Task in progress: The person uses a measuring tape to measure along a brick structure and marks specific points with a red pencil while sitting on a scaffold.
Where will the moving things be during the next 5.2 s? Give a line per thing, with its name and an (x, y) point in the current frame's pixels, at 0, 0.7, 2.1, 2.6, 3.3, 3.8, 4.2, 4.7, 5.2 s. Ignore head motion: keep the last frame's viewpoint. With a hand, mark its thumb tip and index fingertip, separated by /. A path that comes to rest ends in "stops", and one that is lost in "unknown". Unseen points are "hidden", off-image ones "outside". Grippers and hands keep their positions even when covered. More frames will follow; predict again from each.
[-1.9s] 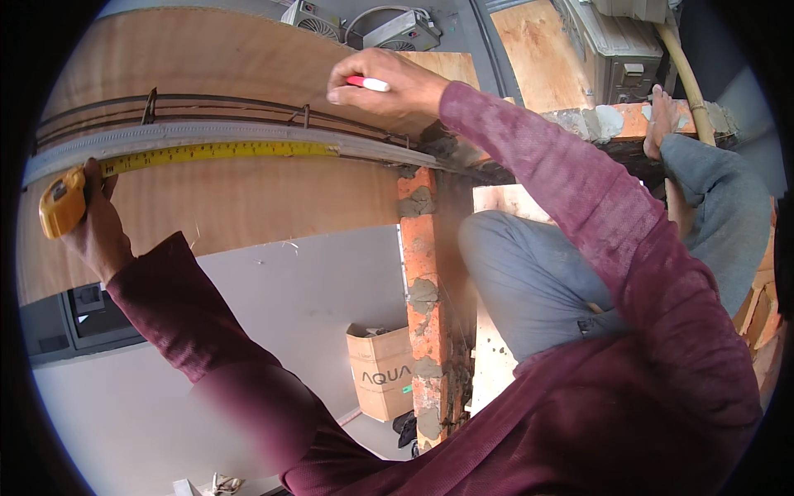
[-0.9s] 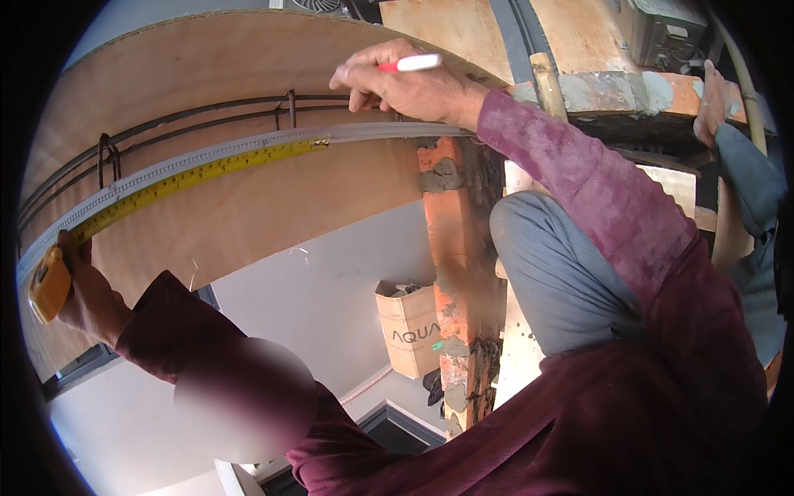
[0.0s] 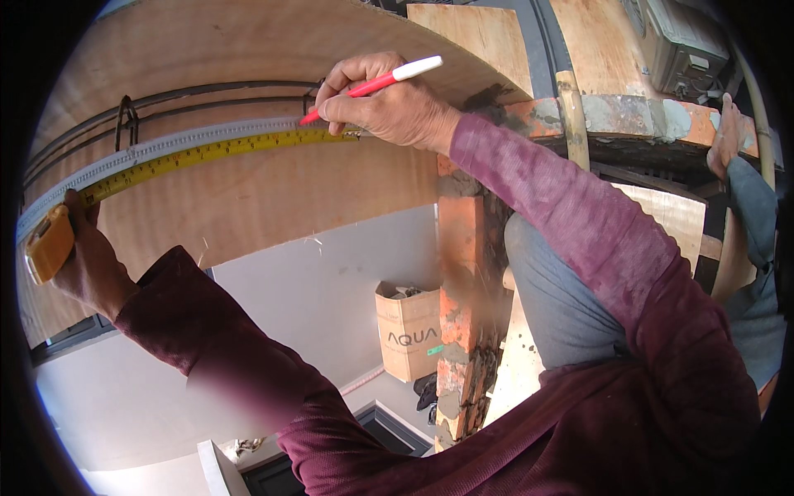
yellow tape measure: (50, 244) (51, 244) (66, 223) (66, 224) (65, 224) (66, 223) (40, 265) hidden hidden
red marker pen with white cap: (371, 87) (370, 84) (290, 75) (291, 74) (294, 75) (293, 73) (373, 53) (408, 62) (403, 61)
left hand: (75, 190)/(59, 203) (75, 189)/(61, 205) (83, 180)/(70, 196) (81, 179)/(68, 193) (83, 177)/(70, 194) (83, 177)/(71, 193) (51, 219)/(43, 229) unknown
right hand: (324, 110)/(325, 113) (321, 104)/(325, 108) (244, 115)/(249, 109) (242, 107)/(251, 107) (241, 109)/(248, 108) (242, 104)/(251, 107) (320, 66)/(322, 75) (357, 72)/(358, 81) (349, 76)/(350, 85)

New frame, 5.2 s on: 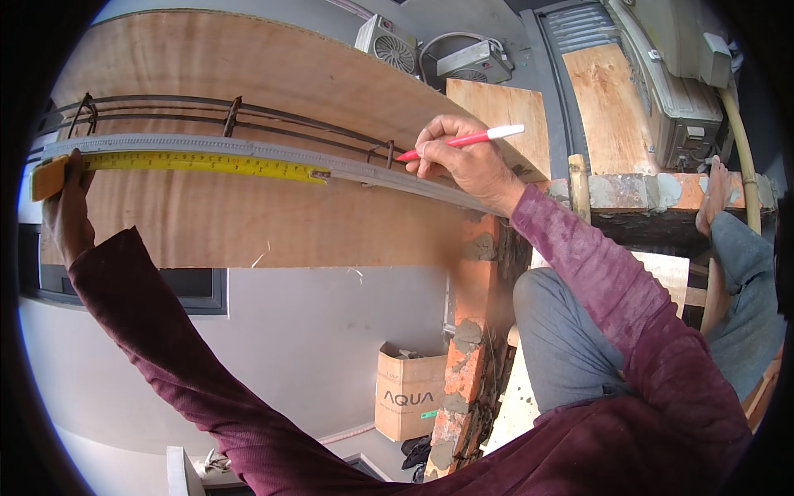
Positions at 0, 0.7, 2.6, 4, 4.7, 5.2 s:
yellow tape measure: (50, 179) (54, 171) (56, 170) (60, 163) (63, 160) (65, 158)
red marker pen with white cap: (460, 141) (433, 127) (346, 105) (324, 116) (325, 115) (251, 92)
left hand: (75, 153)/(66, 157) (78, 147)/(73, 155) (81, 146)/(74, 154) (84, 141)/(73, 150) stops
right hand: (423, 145)/(422, 152) (389, 134)/(390, 139) (301, 123)/(305, 127) (280, 138)/(286, 137) (282, 133)/(287, 137) (213, 125)/(217, 125)

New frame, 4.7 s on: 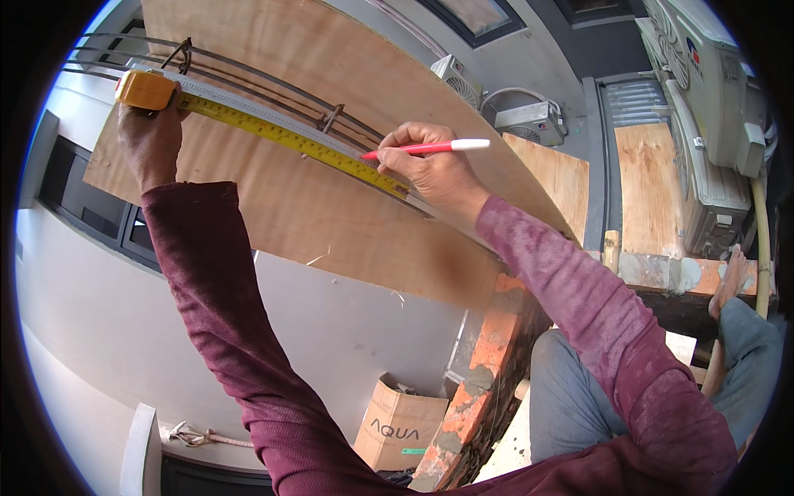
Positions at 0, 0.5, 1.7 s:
red marker pen with white cap: (424, 149) (367, 106) (372, 102)
right hand: (383, 152)/(384, 157) (324, 122)/(326, 124) (325, 112)/(327, 114)

